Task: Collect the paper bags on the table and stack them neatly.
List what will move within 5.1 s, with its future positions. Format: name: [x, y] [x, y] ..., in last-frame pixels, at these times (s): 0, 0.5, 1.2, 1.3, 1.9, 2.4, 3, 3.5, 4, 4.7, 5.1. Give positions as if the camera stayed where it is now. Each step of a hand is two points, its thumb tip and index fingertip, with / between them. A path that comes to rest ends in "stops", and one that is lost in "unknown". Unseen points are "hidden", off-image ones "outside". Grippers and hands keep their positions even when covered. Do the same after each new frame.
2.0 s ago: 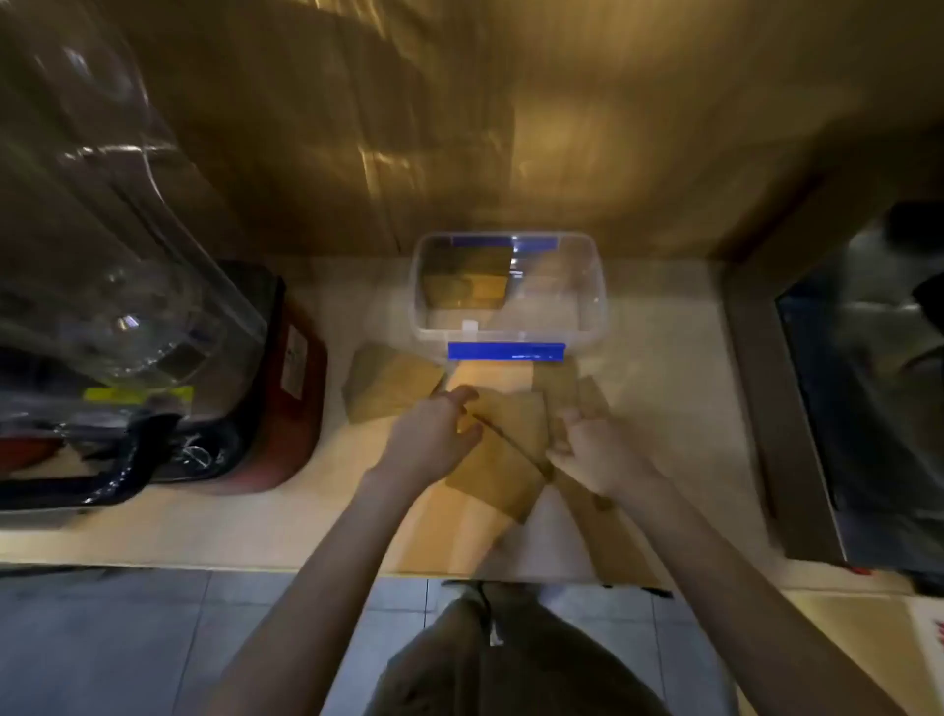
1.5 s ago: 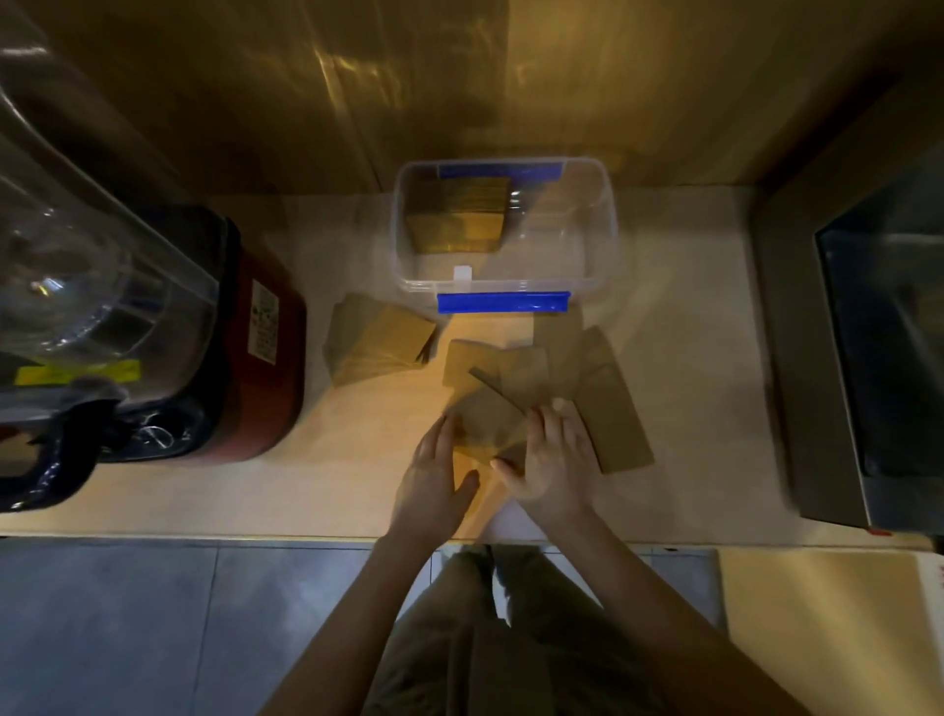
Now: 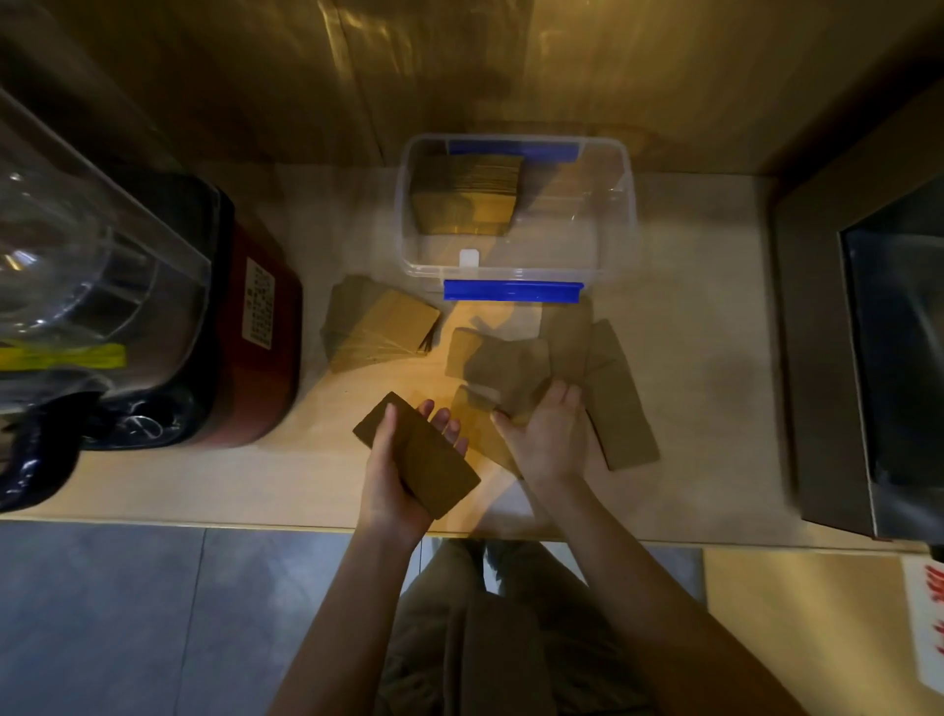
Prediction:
brown paper bag stack: [419, 455] [411, 466] [414, 473] [417, 471] [457, 438] [511, 429] [532, 441] [519, 427] [498, 409] [492, 409] [513, 416]
flat brown paper bag: [484, 422] [484, 421] [482, 422] [482, 418] [481, 444] hidden hidden hidden hidden hidden hidden
flat brown paper bag: [621, 415] [621, 415] [621, 415] [621, 415] [621, 415] [621, 415] [622, 408] [647, 350] [585, 343] [587, 336] [567, 370]
flat brown paper bag: [565, 338] [565, 338] [565, 338] [565, 338] [565, 338] [565, 338] [565, 338] [565, 338] [565, 338] [578, 326] [556, 365]
left hand: [401, 404]/[440, 401] [388, 415]/[434, 412] [381, 420]/[437, 414] [383, 415]/[441, 410] [442, 396]/[485, 392] [509, 382]/[528, 386] [523, 391]/[547, 398] [509, 378]/[533, 386] [491, 366]/[515, 373] [486, 365]/[511, 371] [487, 362]/[538, 372]
right hand: [493, 413]/[551, 383] [498, 458]/[514, 397] [478, 456]/[514, 405] [470, 454]/[508, 400] [448, 478]/[478, 435] [574, 428]/[581, 417] [609, 449]/[638, 423] [623, 389]/[670, 372] [545, 358]/[591, 349] [562, 368]/[613, 350] [556, 427]/[588, 391]

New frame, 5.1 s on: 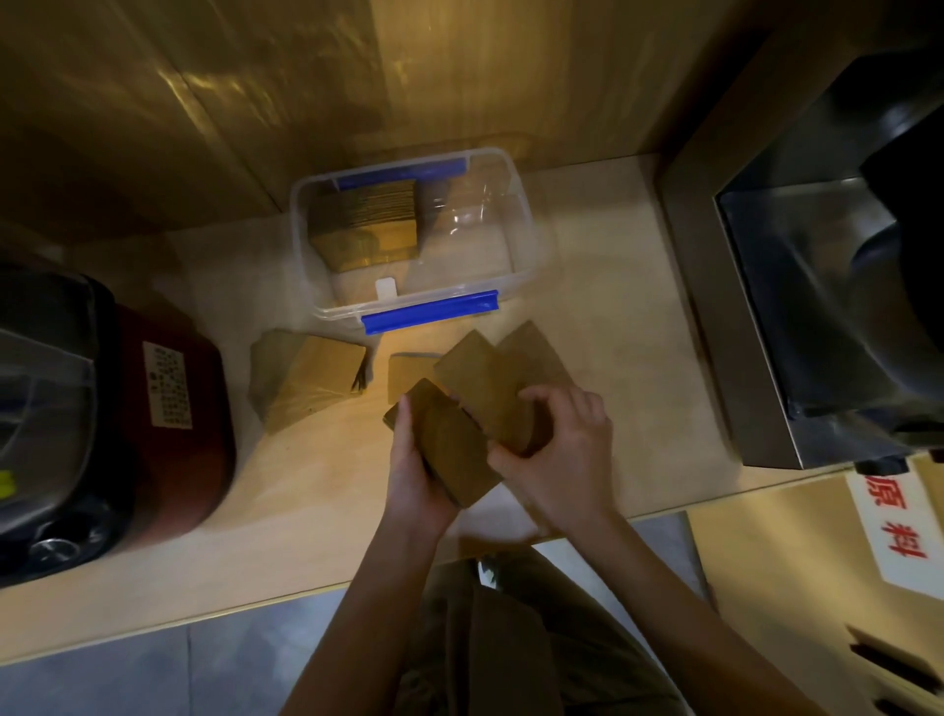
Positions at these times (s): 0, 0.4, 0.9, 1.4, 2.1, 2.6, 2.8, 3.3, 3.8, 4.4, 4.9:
brown paper bag stack: [444, 443] [452, 446] [436, 471] [441, 475] [432, 467] [385, 482] [370, 487] [355, 497] [376, 479] [393, 477] [418, 442]
flat brown paper bag: [485, 387] [457, 444] hidden hidden hidden hidden hidden hidden hidden hidden hidden
flat brown paper bag: [537, 354] [537, 354] [536, 374] [538, 376] [442, 461] hidden hidden hidden hidden hidden hidden
flat brown paper bag: [411, 371] [411, 371] [411, 371] [411, 371] [411, 371] [411, 371] [433, 385] [436, 385] [383, 442] hidden hidden
left hand: [411, 394]/[468, 389] [441, 408]/[486, 409] [413, 426]/[453, 419] [421, 431]/[461, 427] [401, 423]/[461, 412] [364, 448]/[398, 425] [344, 452]/[381, 433] [327, 461]/[362, 444] [311, 465]/[391, 422] [396, 469]/[407, 431] [407, 460]/[408, 411]
right hand: [489, 443]/[517, 397] [459, 490]/[477, 441] [534, 422]/[584, 378] [534, 417]/[577, 395] [450, 510]/[479, 454] [433, 468]/[452, 426] [451, 411]/[462, 350] [456, 412]/[465, 359] [389, 495]/[419, 421] [425, 477]/[454, 435] [454, 474]/[449, 447]

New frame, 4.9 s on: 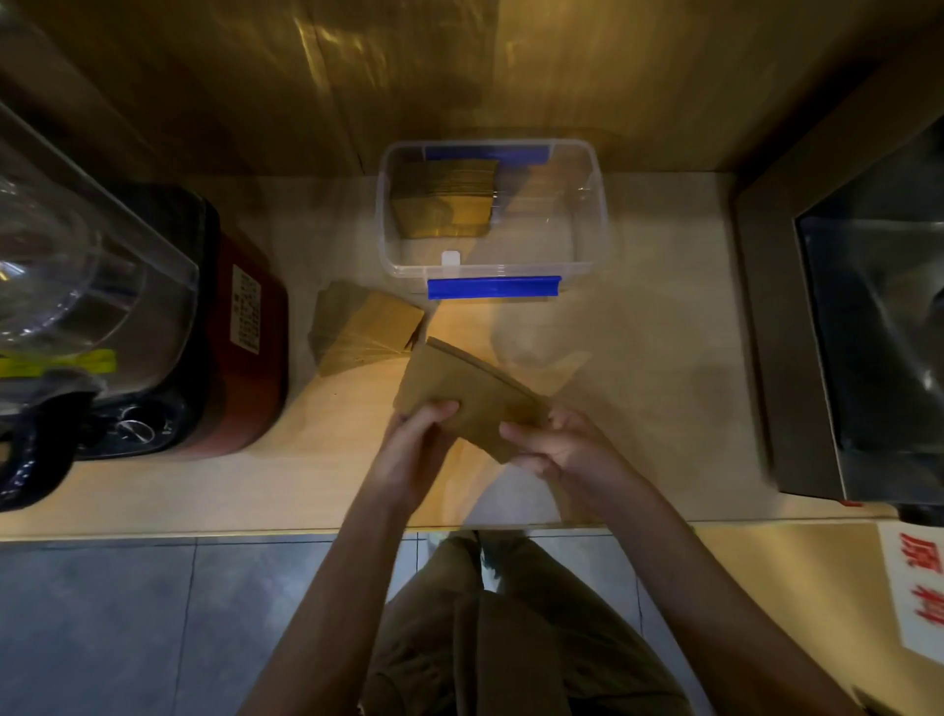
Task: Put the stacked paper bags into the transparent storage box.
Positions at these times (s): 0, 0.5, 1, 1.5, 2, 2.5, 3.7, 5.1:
brown paper bag stack: [469, 400] [497, 404] [500, 407] [499, 401] [494, 392] [398, 337] [363, 322] [489, 371]
fanned pile of brown paper bags: [366, 326] [366, 326] [366, 326] [366, 326] [366, 326] [366, 326] [365, 336] [490, 361]
left hand: [461, 411]/[463, 371] [463, 422]/[458, 389] [465, 425]/[454, 382] [463, 413]/[440, 375] [449, 403]/[440, 376] [344, 339]/[341, 328] [350, 318]/[310, 335] [470, 392]/[441, 346]
right hand: [499, 437]/[496, 412] [524, 424]/[524, 383] [533, 422]/[540, 381] [530, 416]/[550, 372] [526, 406]/[527, 377] [433, 329]/[433, 326] [371, 317]/[383, 306] [506, 393]/[528, 351]

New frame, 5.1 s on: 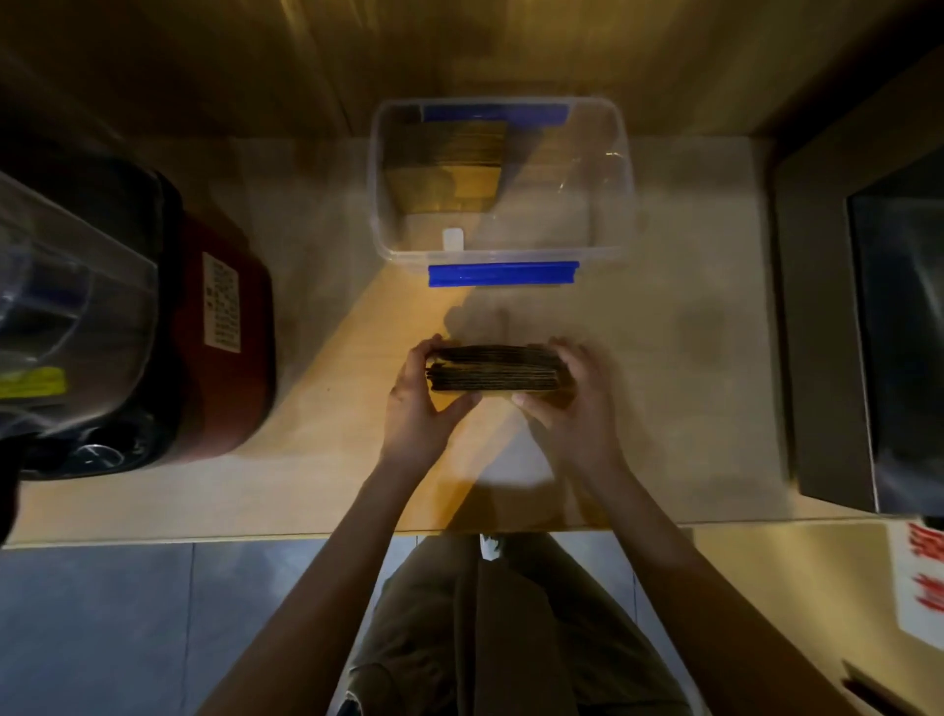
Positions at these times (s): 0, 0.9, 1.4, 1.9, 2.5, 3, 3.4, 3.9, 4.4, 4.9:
brown paper bag stack: [497, 369] [490, 361] [488, 375] [485, 371] [487, 375] [484, 349] [471, 218] [470, 196] [456, 202] [452, 196]
left hand: [477, 393]/[444, 341] [472, 384]/[432, 322] [463, 398]/[427, 344] [452, 395]/[420, 341] [452, 401]/[426, 353] [442, 375]/[423, 326] [429, 247]/[403, 173] [424, 214]/[415, 157] [410, 209]/[400, 167] [406, 206]/[398, 148]
right hand: [516, 394]/[540, 346] [509, 387]/[543, 335] [516, 398]/[546, 340] [516, 394]/[544, 344] [523, 397]/[546, 347] [526, 373]/[540, 320] [519, 247]/[540, 207] [502, 222]/[522, 174] [482, 218]/[498, 188] [482, 224]/[493, 210]

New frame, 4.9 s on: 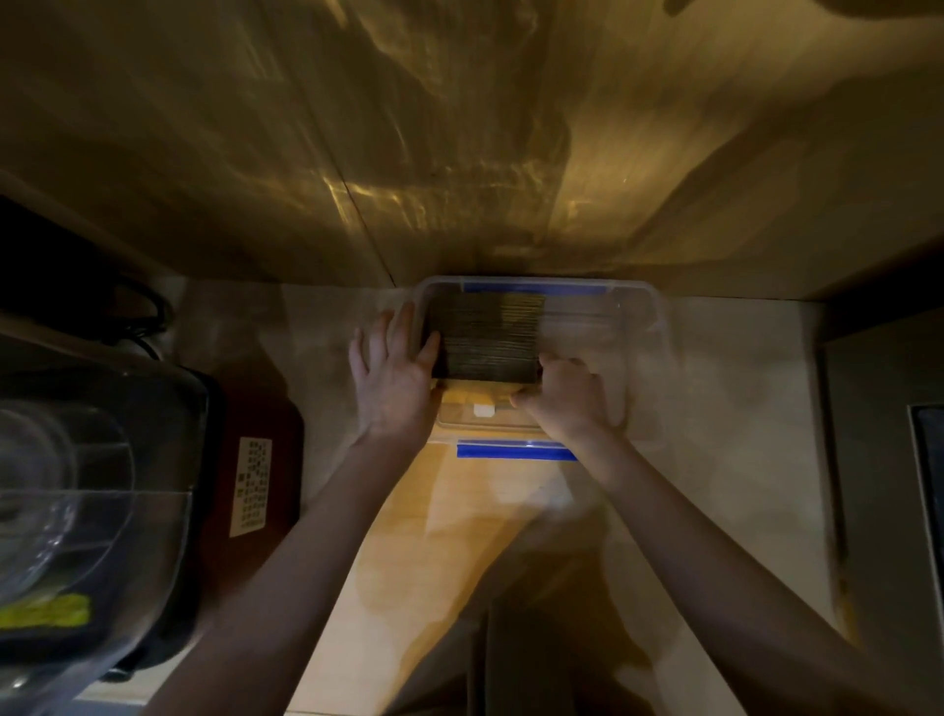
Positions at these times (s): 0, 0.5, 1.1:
left hand: [439, 377]/[436, 321] [447, 390]/[427, 315] [464, 388]/[429, 318]
right hand: [514, 392]/[526, 374] [550, 328]/[511, 329] [566, 322]/[538, 320]

